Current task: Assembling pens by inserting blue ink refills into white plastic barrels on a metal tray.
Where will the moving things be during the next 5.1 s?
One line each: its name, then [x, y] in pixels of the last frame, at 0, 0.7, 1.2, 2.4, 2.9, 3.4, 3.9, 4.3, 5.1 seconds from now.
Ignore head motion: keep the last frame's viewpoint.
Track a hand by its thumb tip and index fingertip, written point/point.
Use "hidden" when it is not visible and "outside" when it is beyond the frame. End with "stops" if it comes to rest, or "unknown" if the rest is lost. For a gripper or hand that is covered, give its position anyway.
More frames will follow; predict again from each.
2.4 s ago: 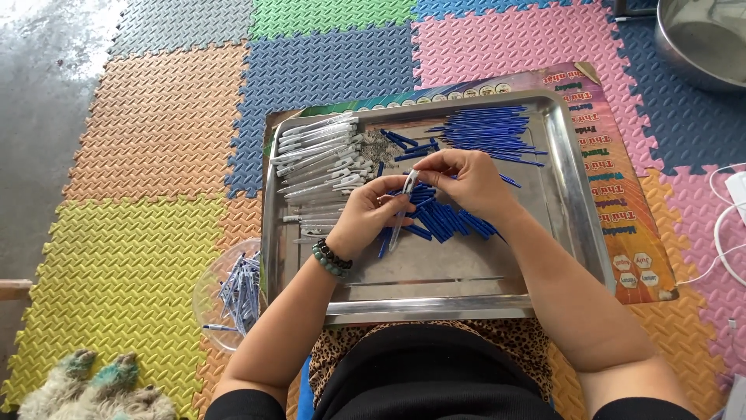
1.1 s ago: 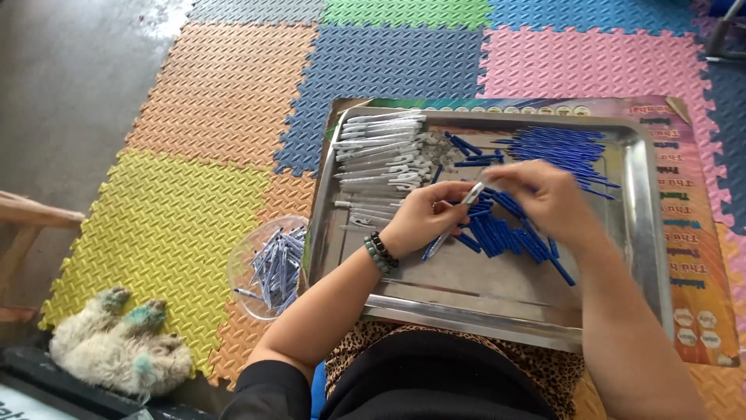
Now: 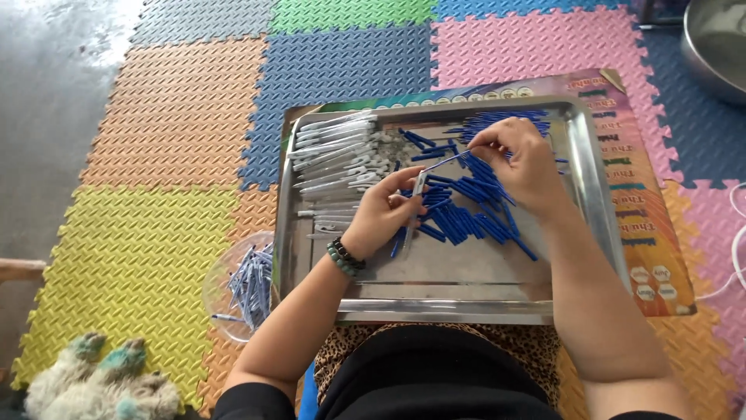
white pen barrel: [414, 211] [420, 227] [422, 226] [418, 216] [422, 220] [422, 220] [420, 219] [421, 206] [423, 204]
thin blue ink refill: [456, 156] [459, 175] [463, 170] hidden hidden hidden hidden hidden hidden
left hand: [418, 199]/[420, 167] [430, 220]/[441, 188] [429, 216]/[440, 184] [423, 206]/[427, 172] [428, 215]/[433, 184] [427, 215]/[431, 185] [426, 214]/[430, 187] [427, 207]/[431, 185] [422, 205]/[428, 193]
right hand: [471, 148]/[473, 147] [470, 153]/[470, 142] [475, 131]/[487, 109] [482, 181]/[479, 181] [448, 172]/[446, 140] [447, 165]/[451, 147] [449, 163]/[455, 160] stops

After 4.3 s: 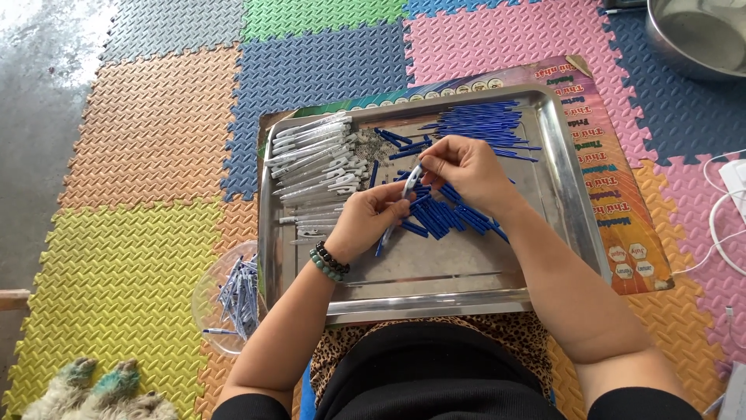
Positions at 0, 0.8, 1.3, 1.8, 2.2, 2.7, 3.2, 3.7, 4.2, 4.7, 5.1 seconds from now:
white pen barrel: hidden hidden hidden hidden hidden hidden [379, 194] [391, 216] [390, 214] [385, 207] [388, 218]
left hand: [406, 206]/[409, 184] [401, 204]/[407, 192] [325, 186]/[328, 167] [220, 284]/[215, 277] [316, 208]/[327, 203] [336, 214]/[338, 213] [384, 185]/[385, 171] [400, 203]/[401, 185] [396, 202]/[399, 184] [379, 187]/[379, 157] [390, 200]/[387, 170]
right hand: [423, 160]/[424, 161] [427, 160]/[428, 162] [423, 161]/[421, 160] [419, 167]/[422, 165] [423, 168]/[425, 164] [424, 168]/[426, 164] [431, 153]/[432, 143] [413, 170]/[415, 162] [411, 175]/[405, 170] [492, 180]/[493, 180] [468, 181]/[473, 182]

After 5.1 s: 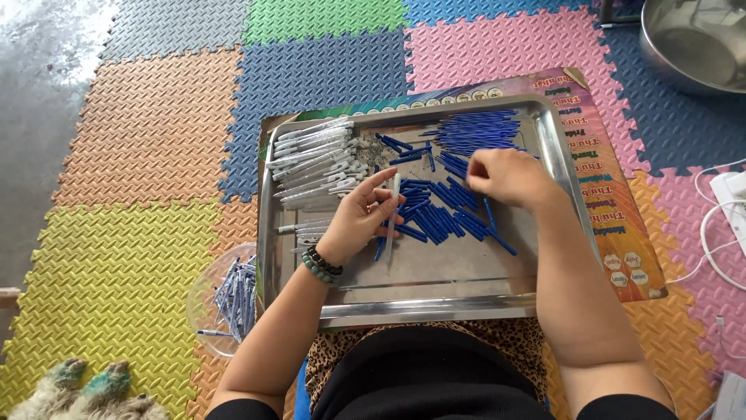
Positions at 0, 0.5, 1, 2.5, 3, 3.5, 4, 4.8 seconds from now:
white pen barrel: [392, 217] [396, 218] [404, 231] [403, 229] [406, 228] [403, 222] [402, 221] [390, 209]
thin blue ink refill: hidden [439, 164] [430, 178] hidden hidden hidden hidden hidden
left hand: [394, 199]/[392, 169] [399, 201]/[401, 171] [412, 219]/[420, 186] [406, 216]/[415, 195] [407, 215]/[416, 193] [405, 209]/[412, 188] [405, 208]/[411, 188] [389, 191]/[394, 171]
right hand: [472, 182]/[477, 182] [460, 153]/[455, 155] [437, 170]/[426, 155] [431, 173]/[429, 159] [430, 169]/[426, 165] [422, 180]/[420, 180] [421, 180]/[421, 184] [424, 161]/[425, 159]

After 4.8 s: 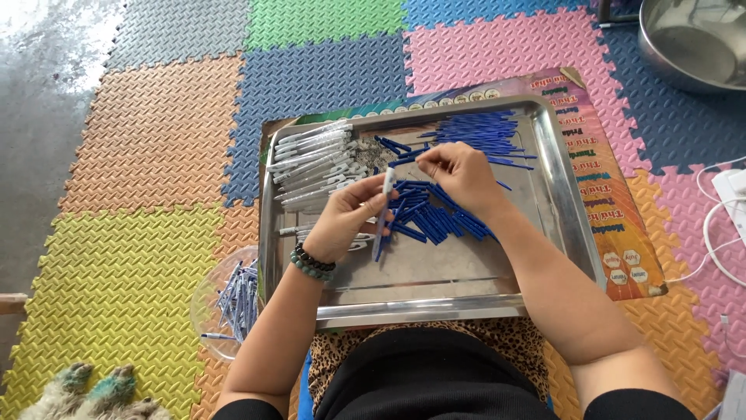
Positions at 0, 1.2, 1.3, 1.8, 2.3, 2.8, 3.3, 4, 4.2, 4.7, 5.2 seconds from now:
white pen barrel: hidden hidden hidden hidden [364, 194] [380, 223] [380, 186] [402, 222] stops
left hand: [383, 195]/[388, 175] [336, 239]/[347, 223] [341, 240]/[351, 227] [343, 245]/[341, 233] [375, 191]/[381, 176] [390, 198]/[390, 174] [360, 174]/[361, 166] [402, 203]/[405, 194] [403, 204]/[405, 194] [398, 205]/[392, 168] [397, 206]/[391, 173]
right hand: [417, 164]/[418, 162] [425, 180]/[428, 177] [428, 179]/[428, 176] [427, 179]/[424, 175] [427, 164]/[422, 148] [410, 193]/[403, 192] [408, 198]/[406, 193] [412, 183]/[413, 178] [426, 172]/[424, 172] [468, 180]/[468, 171] [480, 185]/[479, 183]

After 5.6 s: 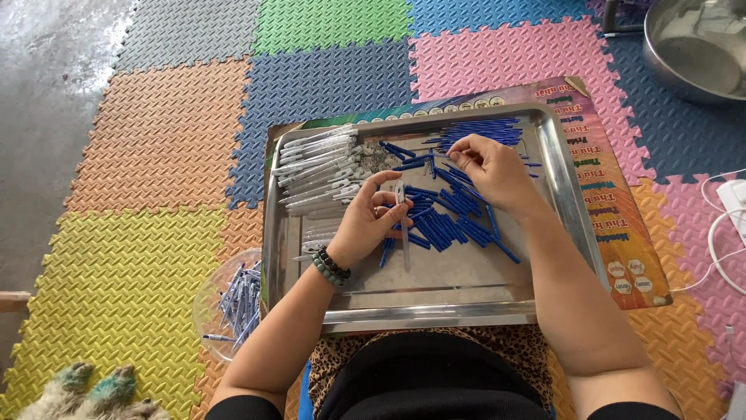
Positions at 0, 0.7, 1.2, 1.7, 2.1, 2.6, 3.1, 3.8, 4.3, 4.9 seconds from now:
thin blue ink refill: [455, 155] [429, 188] [427, 178] hidden hidden hidden hidden hidden hidden hidden
short blue plastic tube: hidden hidden hidden hidden [431, 167] [426, 181] [425, 180] [423, 185] hidden hidden
left hand: [402, 205]/[395, 173] [412, 223]/[416, 195] [413, 224]/[417, 192] [410, 215]/[409, 176] [408, 213]/[407, 182] [408, 212]/[410, 188] [410, 218]/[415, 198] [406, 212]/[411, 194] [402, 217]/[406, 202] [402, 218]/[405, 206]
right hand: [455, 155]/[450, 156] [431, 176]/[427, 173] [444, 158]/[443, 137] [443, 174]/[444, 170] [434, 163]/[431, 161] [429, 177]/[429, 177] [430, 168]/[431, 167] [427, 177]/[426, 174] [426, 171]/[427, 176] [425, 173]/[427, 180]

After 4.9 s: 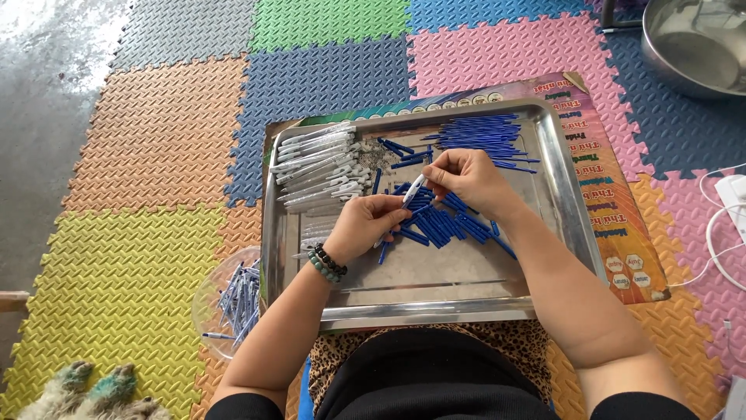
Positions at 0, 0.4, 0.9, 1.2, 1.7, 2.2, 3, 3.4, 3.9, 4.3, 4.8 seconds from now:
white pen barrel: [399, 211] [397, 207] [218, 257] hidden hidden hidden hidden hidden hidden hidden hidden
white pen barrel: hidden hidden hidden hidden hidden [378, 211] [398, 214] stops
left hand: [402, 215]/[405, 203] [400, 212]/[404, 200] [222, 265]/[217, 254] [223, 286]/[217, 281] [344, 244]/[348, 235] [380, 209]/[384, 199] [399, 212]/[404, 201] [394, 207]/[401, 199] stops
right hand: [425, 170]/[427, 177] [427, 161]/[424, 171] [415, 174]/[417, 175] [418, 172]/[417, 169] [407, 190]/[410, 185] [424, 166]/[424, 162] [429, 176]/[425, 169] [471, 171]/[470, 169] [467, 182]/[464, 178] [466, 180]/[467, 178] [444, 174]/[450, 174]

